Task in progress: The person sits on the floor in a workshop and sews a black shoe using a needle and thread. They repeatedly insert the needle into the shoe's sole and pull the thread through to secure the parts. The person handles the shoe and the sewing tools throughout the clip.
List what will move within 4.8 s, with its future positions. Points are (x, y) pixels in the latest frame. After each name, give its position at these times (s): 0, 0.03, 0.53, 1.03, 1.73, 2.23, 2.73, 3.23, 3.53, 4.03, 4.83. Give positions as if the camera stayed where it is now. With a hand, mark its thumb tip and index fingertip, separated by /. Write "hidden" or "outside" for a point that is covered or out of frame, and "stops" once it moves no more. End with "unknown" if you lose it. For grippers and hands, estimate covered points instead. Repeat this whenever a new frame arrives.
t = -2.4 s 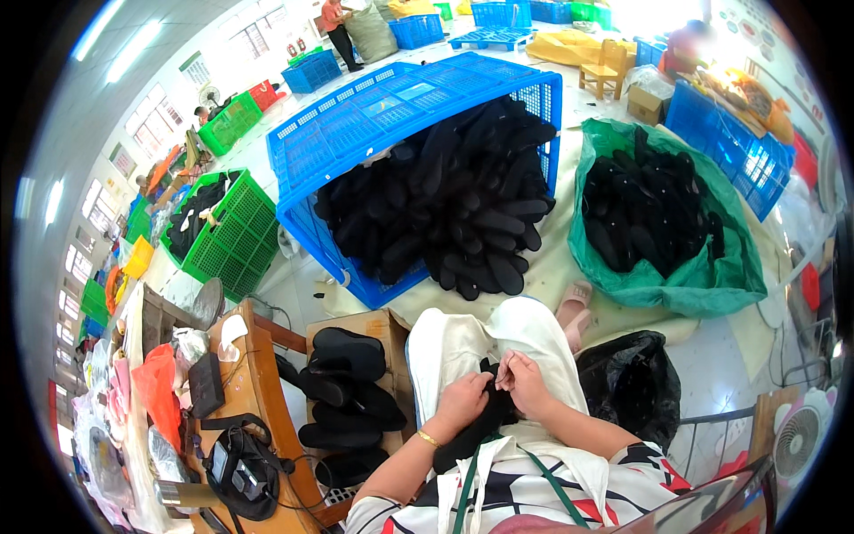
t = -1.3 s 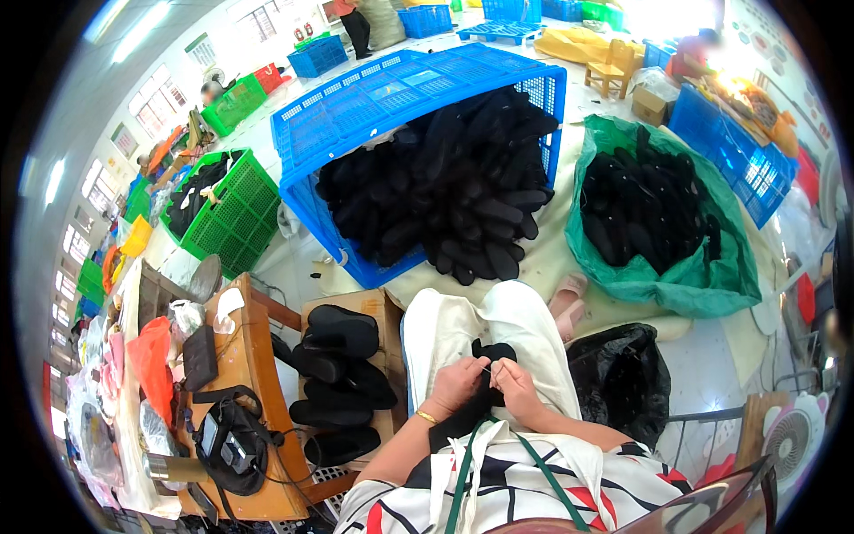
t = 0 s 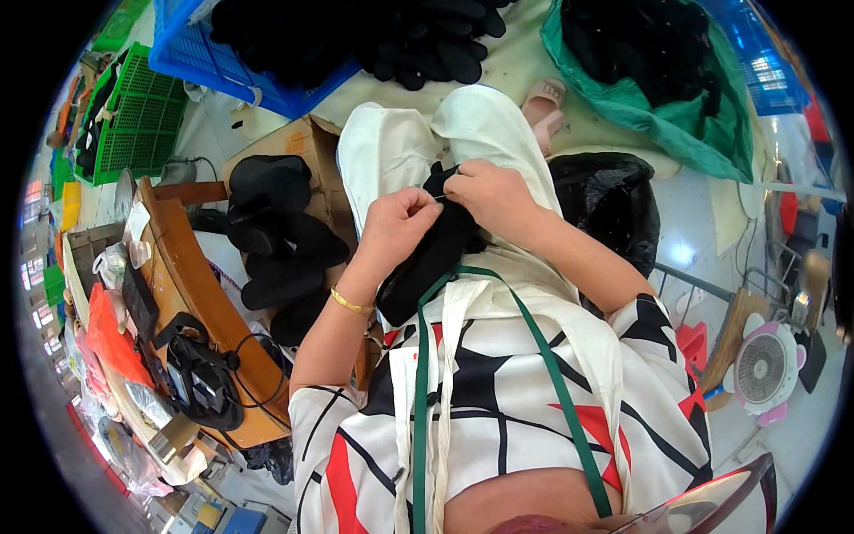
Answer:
black shoe: (430, 256) (429, 256) (433, 251) (441, 238) (443, 241) (440, 247) (432, 254) (440, 238) (443, 238) (449, 243) (441, 242)
needle with black thread: (439, 199) (438, 198) (441, 185) (534, 169) (606, 177) (518, 255) (440, 184) (501, 150) (528, 146) (527, 150) (436, 175)
left hand: (435, 206)/(431, 212) (434, 204)/(431, 210) (427, 204)/(429, 210) (436, 197)/(421, 212) (445, 200)/(427, 186) (448, 198)/(447, 209) (430, 193)/(430, 200) (431, 196)/(434, 203) (436, 203)/(435, 203) (446, 193)/(442, 190) (435, 175)/(433, 178)
right hand: (458, 196)/(458, 193) (457, 196)/(456, 193) (455, 173)/(454, 178) (543, 152)/(539, 156) (636, 163)/(620, 157) (522, 263)/(517, 262) (453, 195)/(454, 192) (510, 130)/(504, 135) (533, 133)/(530, 136) (541, 121)/(537, 127) (466, 269)/(491, 254)

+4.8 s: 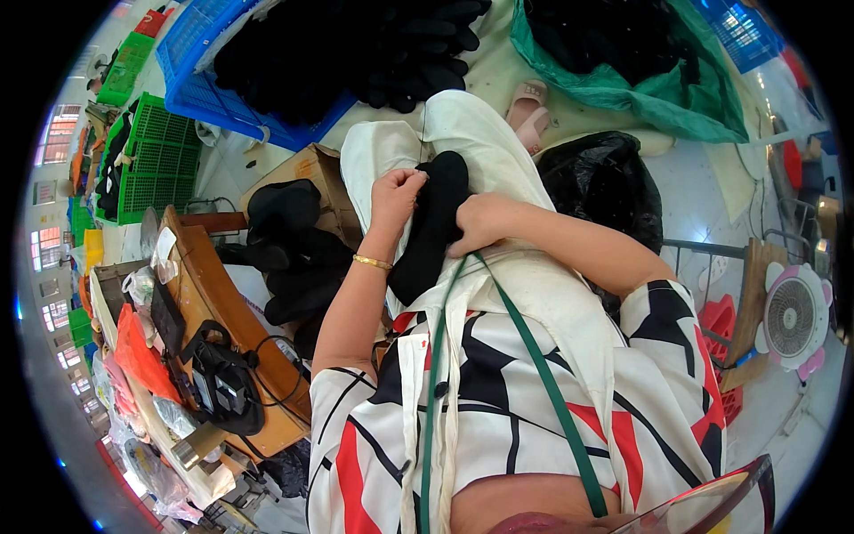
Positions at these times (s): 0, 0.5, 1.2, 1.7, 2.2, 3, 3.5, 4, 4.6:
black shoe: (430, 227) (428, 225) (426, 225) (424, 223) (428, 236) (431, 217) (419, 176) (393, 199) (431, 167)
needle with black thread: (423, 175) (433, 180) (427, 185) (402, 152) (439, 180) (495, 114) (456, 118) (449, 136) hidden
thread snips on green strap: (471, 250) (463, 177) (447, 183) (456, 166) (494, 217) stops
left hand: (422, 174)/(422, 178) (423, 177)/(422, 181) (424, 180)/(423, 182) (403, 163)/(404, 164) (445, 207)/(441, 206) (400, 158)/(407, 176) (430, 202)/(426, 198) (425, 211)/(410, 215) (413, 210)/(408, 195)
right hand: (462, 254)/(485, 240) (463, 184)/(469, 179) (448, 187)/(450, 178) (451, 178)/(456, 166) (447, 143)/(450, 149) (511, 118)/(505, 114) (451, 147)/(454, 149) (445, 179)/(453, 170) (477, 155)/(474, 155)

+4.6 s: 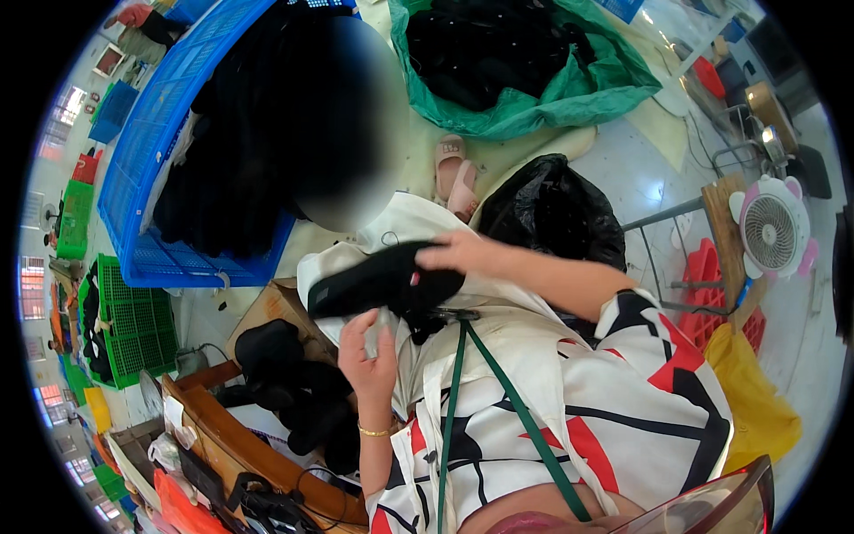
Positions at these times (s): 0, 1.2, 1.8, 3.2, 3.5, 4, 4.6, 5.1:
needle with black thread: hidden (452, 204) (411, 249) (398, 309) (403, 326) (410, 332) (419, 340) (418, 346)
small black bow: hidden hidden (358, 291) (399, 326) (403, 340) (410, 336) (420, 349) (421, 354)
left hand: (383, 330)/(374, 319) (337, 308)/(324, 304) (348, 285)/(345, 289) (405, 326)/(403, 318) (409, 338)/(410, 327) (409, 339)/(409, 329) (410, 358)/(403, 345) (413, 361)/(405, 350)
right hand: (421, 256)/(419, 252) (454, 195)/(457, 211) (414, 253)/(420, 259) (401, 315)/(401, 308) (410, 331)/(406, 324) (414, 324)/(408, 318) (435, 330)/(423, 331) (435, 334)/(423, 339)

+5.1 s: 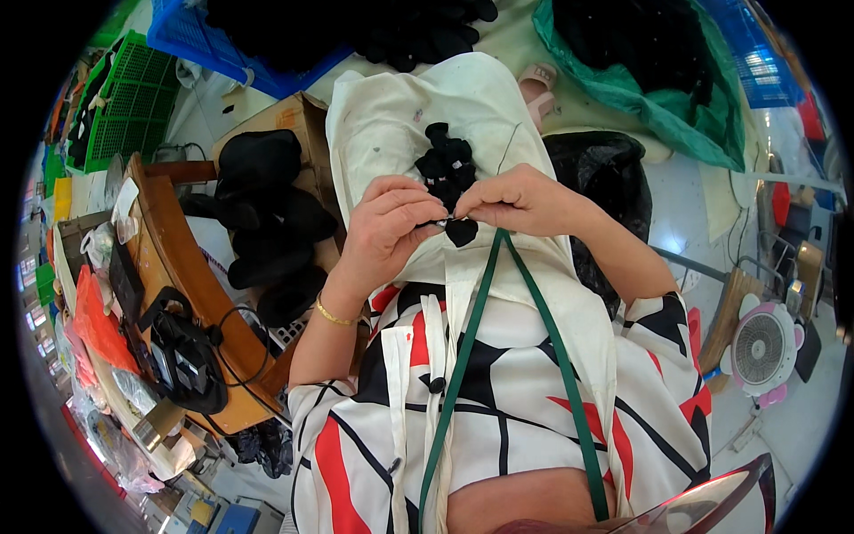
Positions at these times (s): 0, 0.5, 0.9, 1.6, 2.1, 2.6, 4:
black shoe: (259, 164) (259, 164) (259, 164) (259, 164) (259, 164) (259, 164) (259, 144)
needle with black thread: (452, 216) (453, 221) (451, 222) (447, 193) (442, 180) hidden (440, 141)
small black bow: (452, 227) (458, 237) (449, 227) (434, 205) (417, 190) (413, 184) (445, 146)
left hand: (437, 230)/(441, 212) (445, 240)/(447, 224) (449, 236)/(449, 221) (440, 207)/(435, 198) (425, 192)/(420, 183) (421, 186)/(412, 176) (278, 130)/(267, 152)
right hand: (478, 214)/(462, 212) (468, 228)/(462, 224) (462, 222)/(455, 201) (456, 219)/(454, 203) (450, 222)/(439, 214) (448, 220)/(445, 218) (440, 153)/(438, 143)

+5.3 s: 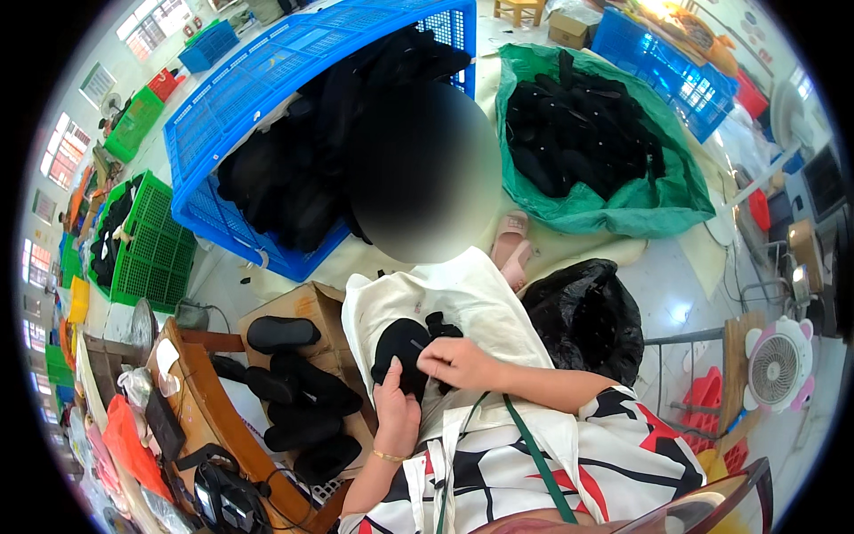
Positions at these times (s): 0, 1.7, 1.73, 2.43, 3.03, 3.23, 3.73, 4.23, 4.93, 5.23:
black shoe: (399, 355) (397, 365) (397, 364) (399, 363) (399, 365) (396, 365) (394, 383) (419, 341) stops
needle with black thread: (418, 347) (417, 365) (418, 365) (422, 367) (421, 367) (421, 362) (424, 364) (470, 315) (521, 299) (511, 303)
left hand: (395, 359)/(399, 352) (409, 367)/(408, 367) (411, 368)/(410, 367) (408, 366)/(409, 367) (406, 365)/(407, 365) (409, 365)/(411, 365) (439, 373)/(442, 375) (445, 370)/(437, 355) (450, 370)/(434, 362) (444, 372)/(436, 365)
right hand: (426, 365)/(428, 362) (431, 367)/(429, 368) (431, 367)/(430, 368) (436, 369)/(429, 366) (432, 371)/(427, 366) (428, 367)/(428, 360) (434, 365)/(431, 358) (472, 305)/(472, 312) (553, 271)/(551, 275) (530, 283)/(528, 282)

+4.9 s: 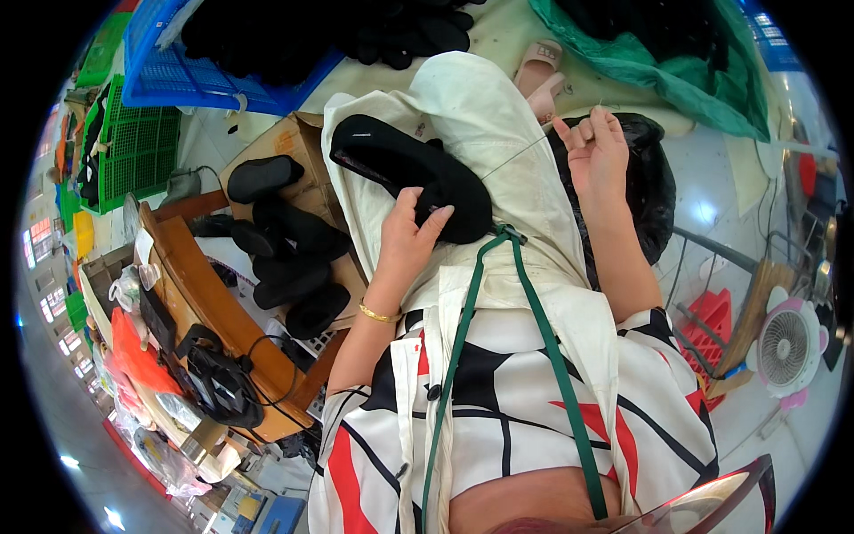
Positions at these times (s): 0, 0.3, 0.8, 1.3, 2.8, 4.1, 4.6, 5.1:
black shoe: (411, 174) (409, 175) (407, 172) (406, 170) (404, 164) (403, 164) (399, 164) (414, 152)
needle with black thread: (550, 132) (536, 135) (469, 172) (445, 206) (472, 195) (457, 215) (438, 202) (422, 213)
small black bow: (430, 204) (427, 205) (428, 209) (433, 210) (460, 211) (459, 217) (436, 212) (420, 220)
left hand: (448, 210)/(428, 199) (440, 213)/(431, 202) (441, 210)/(429, 200) (421, 202)/(430, 202) (454, 220)/(451, 208) (454, 226)/(451, 213) (434, 221)/(431, 211) (425, 224)/(423, 214)
right hand: (597, 108)/(594, 112) (564, 115)/(561, 112) (473, 181)/(468, 180) (465, 216)/(458, 208) (468, 215)/(466, 218) (469, 226)/(453, 203) (447, 196)/(444, 187) (431, 211)/(430, 205)

